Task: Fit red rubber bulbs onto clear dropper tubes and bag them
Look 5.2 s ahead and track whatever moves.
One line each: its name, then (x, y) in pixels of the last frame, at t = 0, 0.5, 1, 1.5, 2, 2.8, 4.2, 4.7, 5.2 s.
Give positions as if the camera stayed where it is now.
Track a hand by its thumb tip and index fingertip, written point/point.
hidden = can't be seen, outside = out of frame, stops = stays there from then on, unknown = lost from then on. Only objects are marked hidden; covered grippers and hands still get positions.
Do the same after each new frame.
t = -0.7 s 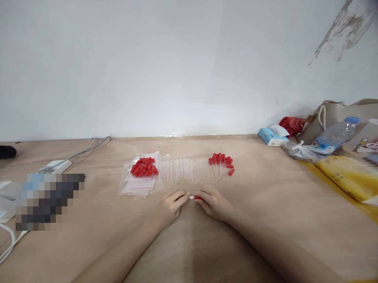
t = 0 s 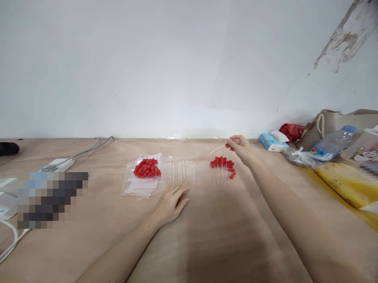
red rubber bulb: (229, 145) (218, 158) hidden hidden hidden hidden hidden hidden hidden
clear dropper tube: (217, 150) (217, 169) hidden hidden hidden hidden hidden hidden hidden
red rubber bulb: (232, 175) (232, 175) (234, 173) (236, 175) (236, 174) (207, 195) (203, 202) (225, 175) (227, 157)
clear dropper tube: hidden hidden hidden hidden (188, 167) (190, 197) (193, 202) (208, 184) (226, 170)
left hand: (187, 199)/(190, 191) (187, 199)/(191, 197) (187, 197)/(190, 195) (198, 169)/(192, 167) (199, 165)/(195, 166) (185, 202)/(191, 198) (186, 206)/(198, 202) (181, 196)/(183, 182) (183, 198)/(188, 195)
right hand: (227, 138)/(227, 139) (217, 153)/(217, 152) (231, 176)/(232, 178) (233, 177)/(236, 178) (233, 176)/(233, 177) (205, 197)/(199, 194) (201, 205)/(197, 205) (223, 175)/(223, 173) (224, 154)/(224, 154)

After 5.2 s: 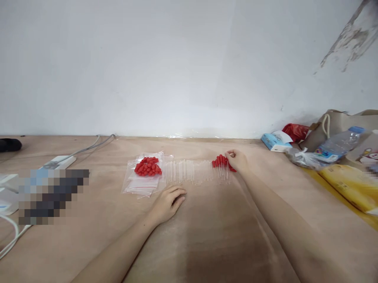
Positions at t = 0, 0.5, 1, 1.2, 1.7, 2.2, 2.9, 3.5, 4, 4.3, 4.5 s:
red rubber bulb: hidden (234, 163) (238, 162) (233, 167) (214, 193) (214, 192) (206, 193) (206, 197) (206, 201) stops
clear dropper tube: hidden hidden hidden hidden hidden (175, 167) (190, 193) (193, 197) (193, 200) stops
left hand: (184, 197)/(189, 195) (184, 197)/(189, 195) (184, 197)/(189, 195) (183, 193)/(185, 194) (187, 165)/(181, 165) (186, 164)/(182, 165) (187, 196)/(191, 193) (184, 200)/(195, 194) (185, 202)/(198, 197) stops
right hand: (226, 154)/(226, 154) (233, 161)/(235, 165) (239, 158)/(242, 164) (231, 169)/(234, 169) (220, 196)/(218, 196) (220, 197)/(218, 196) (206, 195)/(201, 193) (205, 200)/(199, 197) (204, 203)/(200, 203) stops

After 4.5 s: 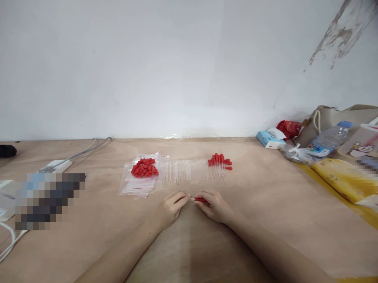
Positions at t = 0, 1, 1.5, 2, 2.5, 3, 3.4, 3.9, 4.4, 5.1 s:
red rubber bulb: (200, 200) (227, 150) hidden hidden hidden hidden hidden hidden hidden hidden
clear dropper tube: (190, 199) (223, 165) hidden hidden hidden hidden hidden hidden hidden hidden
red rubber bulb: (229, 167) (229, 167) (229, 167) (231, 165) (208, 200) (208, 200) (206, 186) (200, 192) (200, 194) (201, 195)
clear dropper tube: hidden hidden hidden hidden hidden (173, 167) (183, 190) (186, 192) (187, 194) (189, 196)
left hand: (184, 202)/(193, 198) (183, 198)/(189, 194) (183, 198)/(189, 194) (182, 195)/(186, 192) (189, 165)/(182, 168) (187, 165)/(183, 167) (181, 193)/(182, 193) (183, 195)/(189, 191) (180, 197)/(190, 192) (181, 200)/(192, 192)
right hand: (197, 203)/(193, 202) (224, 150)/(225, 147) (227, 159)/(228, 160) (231, 168)/(232, 168) (212, 203)/(204, 201) (213, 201)/(206, 201) (208, 189)/(205, 186) (200, 196)/(195, 194) (200, 197)/(195, 197) (199, 198)/(197, 198)

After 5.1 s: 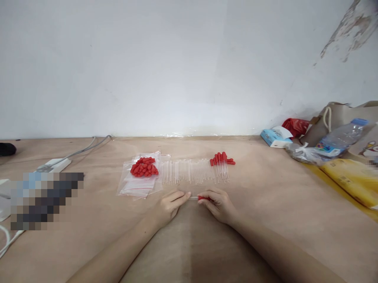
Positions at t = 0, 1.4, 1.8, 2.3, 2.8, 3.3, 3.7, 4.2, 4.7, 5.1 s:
red rubber bulb: (203, 198) (222, 160) (213, 157) hidden hidden hidden hidden hidden hidden hidden
clear dropper tube: (190, 197) (213, 175) (213, 170) hidden hidden hidden hidden hidden hidden hidden
red rubber bulb: hidden hidden hidden (230, 160) (232, 160) (237, 159) (239, 157) (245, 160) (210, 178) (203, 191)
clear dropper tube: hidden hidden hidden hidden hidden hidden hidden (174, 168) (186, 189) (186, 190)
right hand: (201, 200)/(198, 200) (219, 160)/(220, 153) (211, 158)/(211, 153) (235, 161)/(235, 157) (234, 158)/(233, 158) (241, 155)/(240, 158) (243, 154)/(241, 154) (242, 156)/(244, 158) (210, 179)/(206, 178) (202, 194)/(197, 190)

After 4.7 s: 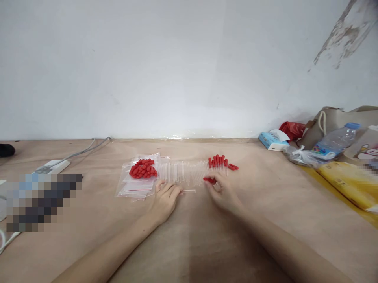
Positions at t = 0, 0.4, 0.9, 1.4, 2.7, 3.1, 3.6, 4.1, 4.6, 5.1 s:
red rubber bulb: (209, 180) (202, 193) (202, 199) (203, 202) (233, 158) (228, 161) hidden hidden hidden hidden
clear dropper tube: (185, 191) (185, 192) (188, 198) (190, 202) (232, 172) (229, 173) hidden hidden hidden hidden
red rubber bulb: (232, 165) (232, 165) (232, 165) (232, 165) (232, 165) (232, 165) (233, 165) (234, 163) (201, 187) (207, 185)
left hand: (179, 191)/(182, 193) (179, 194)/(185, 191) (179, 199)/(190, 196) (182, 203)/(193, 199) (184, 201)/(189, 200) (184, 201)/(189, 200) (184, 201)/(189, 200) (184, 201)/(189, 200) (182, 172)/(178, 171) (185, 166)/(179, 167)
right hand: (208, 181)/(205, 180) (201, 196)/(196, 192) (201, 201)/(196, 200) (201, 205)/(196, 203) (230, 155)/(232, 155) (233, 157)/(230, 159) (234, 165)/(234, 168) (236, 162)/(236, 163) (206, 190)/(199, 185) (209, 190)/(202, 184)

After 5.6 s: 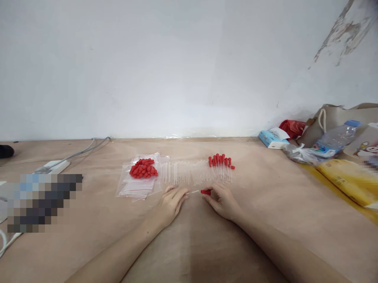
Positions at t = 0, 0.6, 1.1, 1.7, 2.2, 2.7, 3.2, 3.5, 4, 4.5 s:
red rubber bulb: (206, 192) (204, 196) (204, 201) (201, 198) (235, 155) (226, 159) (229, 162) stops
clear dropper tube: (190, 193) (191, 196) (193, 200) (192, 198) (236, 173) (228, 173) stops
left hand: (185, 197)/(189, 194) (186, 201)/(194, 196) (186, 202)/(195, 199) (189, 202)/(195, 197) (189, 200)/(193, 188) (190, 200)/(194, 190) (191, 201)/(194, 191) (190, 200)/(194, 193) stops
right hand: (206, 194)/(204, 193) (205, 198)/(199, 196) (204, 202)/(200, 202) (199, 200)/(195, 198) (232, 149)/(232, 152) (226, 153)/(226, 156) (233, 168)/(231, 162) (236, 168)/(230, 162) stops

